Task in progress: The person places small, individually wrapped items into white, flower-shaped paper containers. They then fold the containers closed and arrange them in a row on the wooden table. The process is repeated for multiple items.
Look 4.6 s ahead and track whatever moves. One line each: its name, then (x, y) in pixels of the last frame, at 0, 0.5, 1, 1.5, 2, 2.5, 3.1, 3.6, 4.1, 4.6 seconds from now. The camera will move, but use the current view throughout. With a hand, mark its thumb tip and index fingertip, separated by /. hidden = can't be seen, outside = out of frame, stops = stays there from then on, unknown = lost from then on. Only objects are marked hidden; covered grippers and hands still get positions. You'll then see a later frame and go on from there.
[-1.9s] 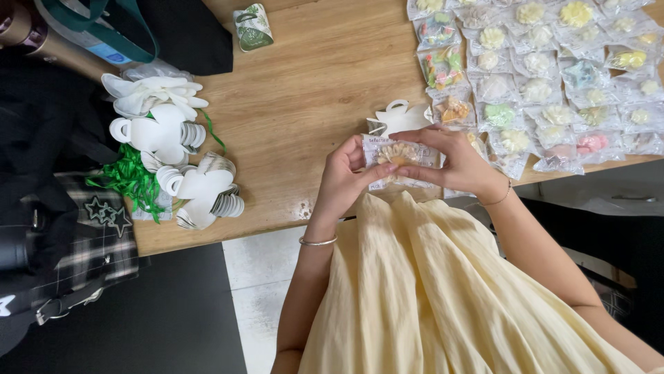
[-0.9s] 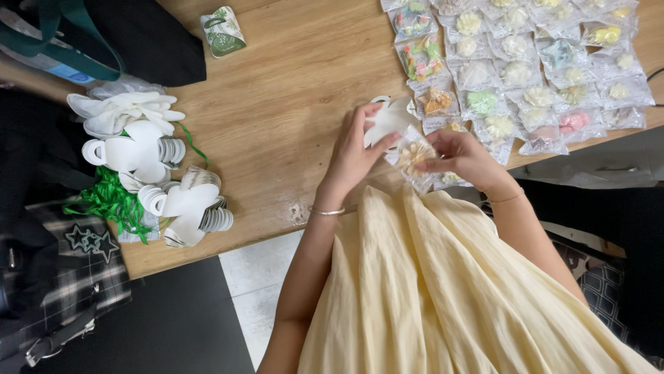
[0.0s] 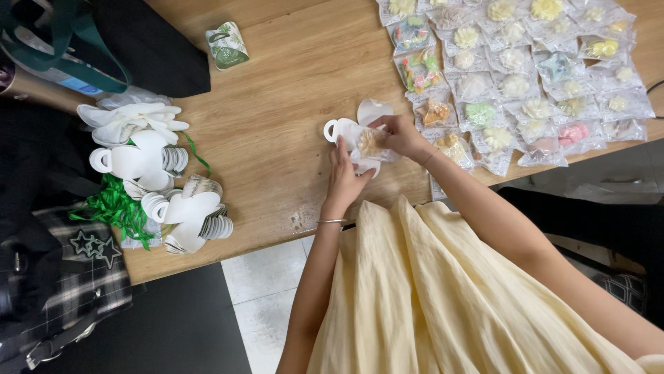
wrapped beige flower: (368, 142) (364, 140) (373, 135) (365, 105) (361, 102) hidden hidden hidden hidden hidden
white and green folding paper box: (362, 138) (365, 139) (376, 135) (366, 108) (366, 117) (364, 120) (379, 126) (387, 125) (388, 122) (389, 131)
left hand: (374, 170)/(338, 135) (362, 148)/(335, 138) (373, 138)/(354, 133) (363, 112)/(345, 97) (371, 136)/(343, 91) (389, 138)/(346, 96) (361, 112)/(334, 70) (360, 123)/(361, 100) (376, 128)/(370, 101) (384, 126)/(383, 115)
right hand: (378, 144)/(371, 130) (375, 141)/(377, 129) (379, 140)/(380, 118) (388, 122)/(410, 75) (376, 143)/(388, 81) (370, 143)/(376, 89) (397, 124)/(380, 101) (402, 117)/(381, 99) (403, 116)/(397, 107) (401, 117)/(397, 108)

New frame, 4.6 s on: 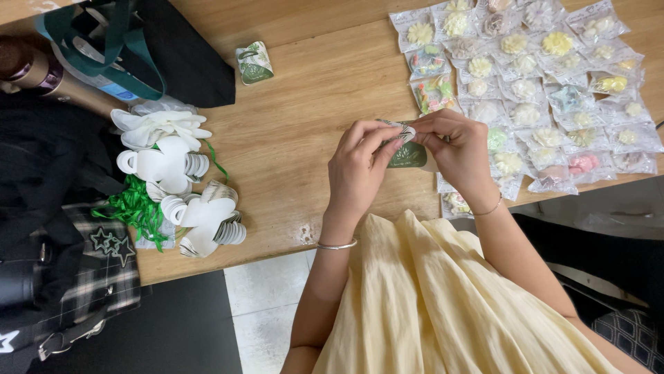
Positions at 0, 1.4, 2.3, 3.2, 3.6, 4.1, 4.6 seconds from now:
white and green folding paper box: (405, 145) (394, 144) (394, 151) (380, 159) (375, 154) (370, 136) (300, 59)
left hand: (400, 140)/(399, 130) (381, 139)/(378, 134) (392, 161)/(367, 124) (377, 149)/(360, 129) (372, 150)/(341, 122) (369, 149)/(356, 137) (296, 64)/(286, 41)
right hand: (416, 133)/(412, 124) (407, 150)/(406, 118) (406, 142)/(407, 136) (387, 152)/(388, 148) (379, 153)/(382, 147) (386, 150)/(386, 139) (442, 170)/(439, 164)

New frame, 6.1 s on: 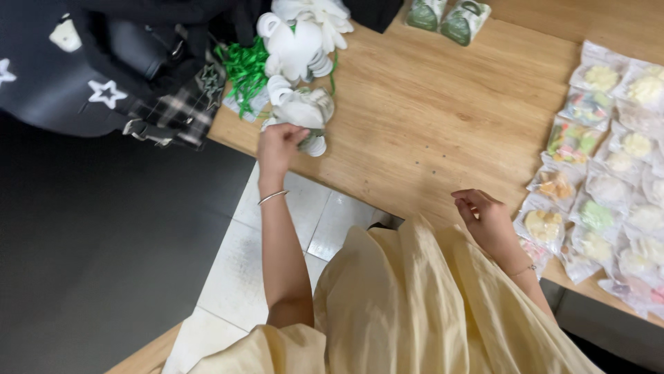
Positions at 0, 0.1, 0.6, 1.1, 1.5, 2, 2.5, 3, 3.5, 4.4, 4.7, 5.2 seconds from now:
white and green folding paper box: (299, 114) (304, 117) (501, 159) (509, 187) (514, 197) (496, 190) (517, 189) (494, 182) stops
wrapped white flower: outside outside outside outside outside outside outside outside (547, 169) (485, 192) (498, 180) (556, 198)
left hand: (307, 131)/(301, 130) (289, 108)/(284, 112) (482, 166)/(483, 168) (509, 218)/(509, 206) (521, 206)/(519, 202) (513, 201)/(507, 193) (553, 202)/(545, 191) outside/(654, 141) (540, 186)/(543, 168) (489, 200)/(499, 143) (501, 178)/(490, 150) (510, 167)/(511, 133)
right hand: (458, 201)/(454, 195) (462, 206)/(458, 199) (520, 220)/(518, 213) outside outside outside outside outside (559, 160)/(568, 143) (491, 177)/(485, 174) (539, 191)/(517, 178) (579, 194)/(577, 188)

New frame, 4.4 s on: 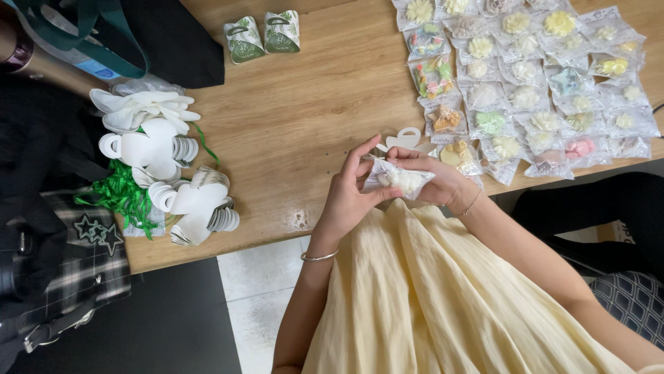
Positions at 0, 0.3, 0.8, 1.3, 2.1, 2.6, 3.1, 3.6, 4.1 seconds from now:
white and green folding paper box: (403, 148) (403, 148) (408, 156) (386, 162) (390, 160) (373, 110) (400, 77) (397, 72) (408, 97)
wrapped white flower: (397, 178) (403, 158) (461, 138) (390, 155) (382, 150) (378, 107) (401, 76) hidden hidden
left hand: (400, 191)/(377, 136) (401, 159)/(380, 138) (408, 137)/(390, 109) (375, 144)/(371, 143) (392, 151)/(381, 145) (364, 106)/(354, 101) (397, 79)/(359, 47) (413, 95)/(373, 51) (399, 80)/(380, 35)
right hand: (396, 159)/(391, 158) (439, 149)/(417, 147) (473, 126)/(470, 121) (397, 152)/(396, 139) (394, 150)/(388, 140) (426, 120)/(444, 93) (417, 82)/(415, 64) (412, 93)/(422, 48) (423, 92)/(412, 72)

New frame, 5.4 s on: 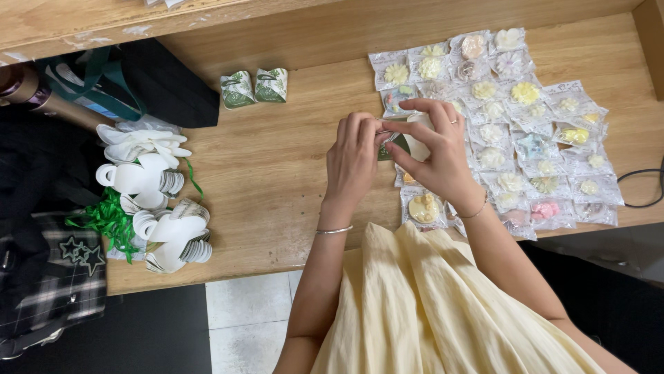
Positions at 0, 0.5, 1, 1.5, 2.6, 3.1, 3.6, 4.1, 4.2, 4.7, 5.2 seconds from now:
white and green folding paper box: (394, 141) (390, 136) (393, 146) (390, 156) (396, 139) (355, 151) (306, 90) (294, 78) stops
left hand: (388, 133)/(378, 130) (377, 126)/(369, 124) (388, 134)/(383, 129) (385, 142)/(379, 130) (366, 148)/(357, 138) (357, 168)/(332, 144) (302, 233)/(290, 223) (277, 248)/(267, 237) (266, 244)/(254, 230) (198, 245)/(175, 227) (188, 241)/(183, 242)
right hand: (393, 148)/(390, 124) (409, 136)/(433, 88) (407, 144)/(404, 128) (399, 142)/(396, 136) (422, 126)/(421, 126) (368, 142)/(369, 136) (315, 84)/(313, 81) (304, 69)/(296, 63) (304, 72)/(293, 58) (340, 133)/(336, 128) (379, 178)/(372, 174)

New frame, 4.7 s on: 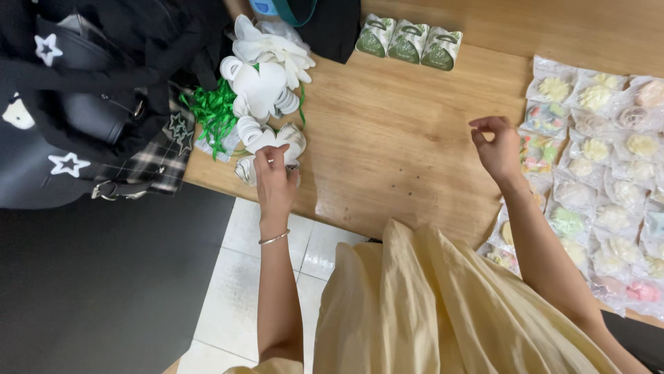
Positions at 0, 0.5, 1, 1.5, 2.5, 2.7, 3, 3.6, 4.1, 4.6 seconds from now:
white and green folding paper box: (272, 149) (274, 148) (394, 151) (476, 191) (461, 203) stops
wrapped small cream flower: outside outside outside outside outside outside outside outside outside (608, 237)
left hand: (296, 173)/(288, 147) (287, 164)/(281, 163) (404, 178)/(406, 169) (472, 226)/(484, 222) (576, 247)/(576, 242) (564, 243)/(563, 237) (592, 246)/(590, 240) outside (587, 220)/(578, 200) (549, 233)/(557, 166)
right hand: (475, 131)/(474, 125) (488, 193)/(482, 185) (486, 217)/(482, 206) (527, 242)/(525, 232) outside outside outside outside (606, 195)/(635, 168) (538, 185)/(519, 181)

